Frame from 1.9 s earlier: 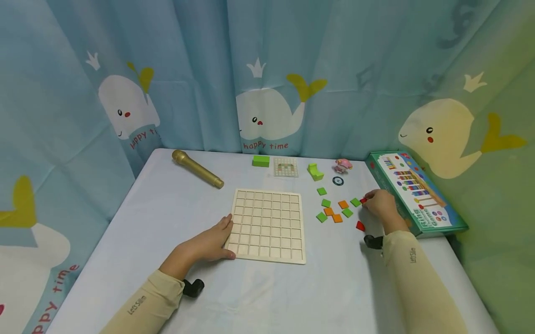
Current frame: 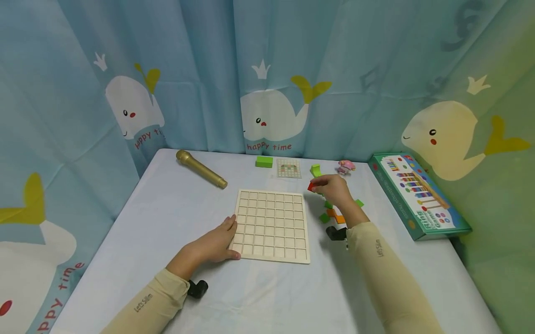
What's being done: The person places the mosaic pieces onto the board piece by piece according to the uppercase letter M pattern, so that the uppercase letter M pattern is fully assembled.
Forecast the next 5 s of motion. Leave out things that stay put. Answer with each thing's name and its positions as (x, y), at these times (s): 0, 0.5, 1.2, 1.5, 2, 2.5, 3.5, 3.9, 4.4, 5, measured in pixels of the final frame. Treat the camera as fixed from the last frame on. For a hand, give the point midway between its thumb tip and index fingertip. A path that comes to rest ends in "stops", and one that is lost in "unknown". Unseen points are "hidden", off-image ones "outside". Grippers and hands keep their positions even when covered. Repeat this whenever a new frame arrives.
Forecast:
red quarter-circle mosaic piece: (312, 187) (290, 193) (270, 198) (261, 202) (253, 209) stops
right hand: (322, 185) (300, 190) (280, 197) (271, 201) (263, 204) (261, 207) (274, 200) (306, 191) (344, 187) (366, 198)

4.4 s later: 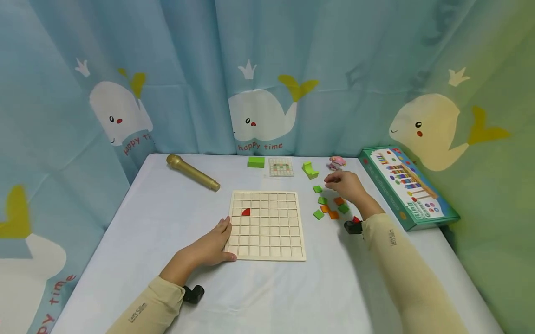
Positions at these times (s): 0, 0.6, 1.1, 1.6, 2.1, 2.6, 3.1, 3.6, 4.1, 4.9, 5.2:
green square mosaic piece: (350, 199) (350, 199) (350, 197) (349, 195) (330, 190) (312, 190) (300, 193) (288, 198) (276, 202) (260, 208) (256, 210)
right hand: (336, 183) (358, 193) (360, 198) (360, 194) (342, 188) (323, 188) (312, 191) (301, 194) (289, 198) (272, 206) (267, 208)

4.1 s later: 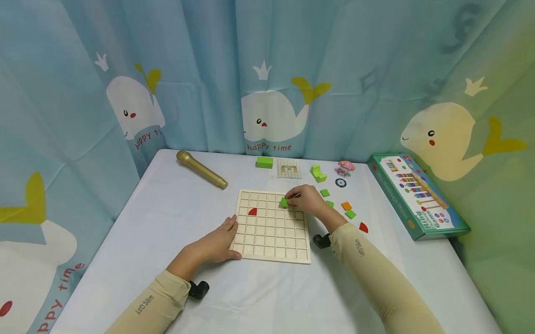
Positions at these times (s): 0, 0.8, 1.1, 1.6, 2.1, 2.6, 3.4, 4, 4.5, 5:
green square mosaic piece: (283, 203) (267, 209) (262, 211) stops
right hand: (296, 200) (279, 207) (274, 208) (272, 210) (282, 205) (314, 199) (349, 200) (354, 205) (352, 203) (347, 199)

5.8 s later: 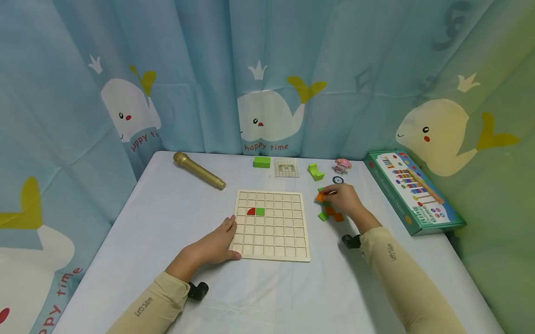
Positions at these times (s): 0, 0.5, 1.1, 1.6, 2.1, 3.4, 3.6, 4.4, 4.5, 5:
orange square mosaic piece: (320, 198) (309, 198) (291, 202) (280, 206) (272, 209) stops
right hand: (332, 196) (321, 196) (303, 200) (291, 203) (284, 206) (285, 206) (295, 203) (335, 202) (339, 202) (351, 205)

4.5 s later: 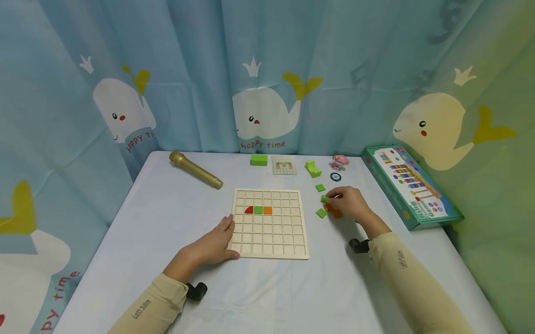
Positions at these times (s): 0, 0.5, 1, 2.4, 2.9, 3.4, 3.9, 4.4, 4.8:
green square mosaic piece: (346, 208) (346, 208) (345, 206) (316, 198) (302, 198) (293, 203) (285, 206) (279, 209) (277, 210)
right hand: (337, 199) (349, 202) (351, 204) (326, 196) (312, 196) (303, 199) (295, 203) (288, 207) (286, 208)

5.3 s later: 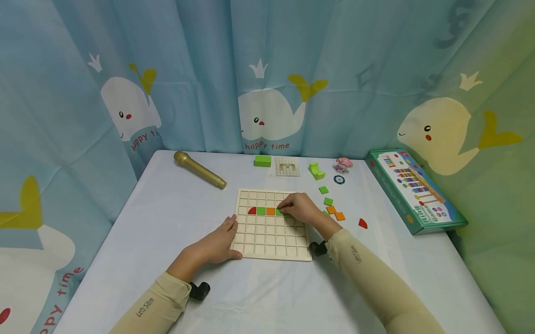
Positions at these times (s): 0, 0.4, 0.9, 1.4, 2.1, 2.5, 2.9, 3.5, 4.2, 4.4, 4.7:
red quarter-circle mosaic piece: (363, 223) (363, 223) (363, 223) (363, 223) (362, 222) (361, 221) (359, 220) (343, 214) (326, 208) (320, 207) (313, 207)
right hand: (290, 209) (305, 203) (333, 203) (356, 207) (372, 222) (371, 224) (370, 221) (356, 214) (338, 207) (332, 207) (325, 206)

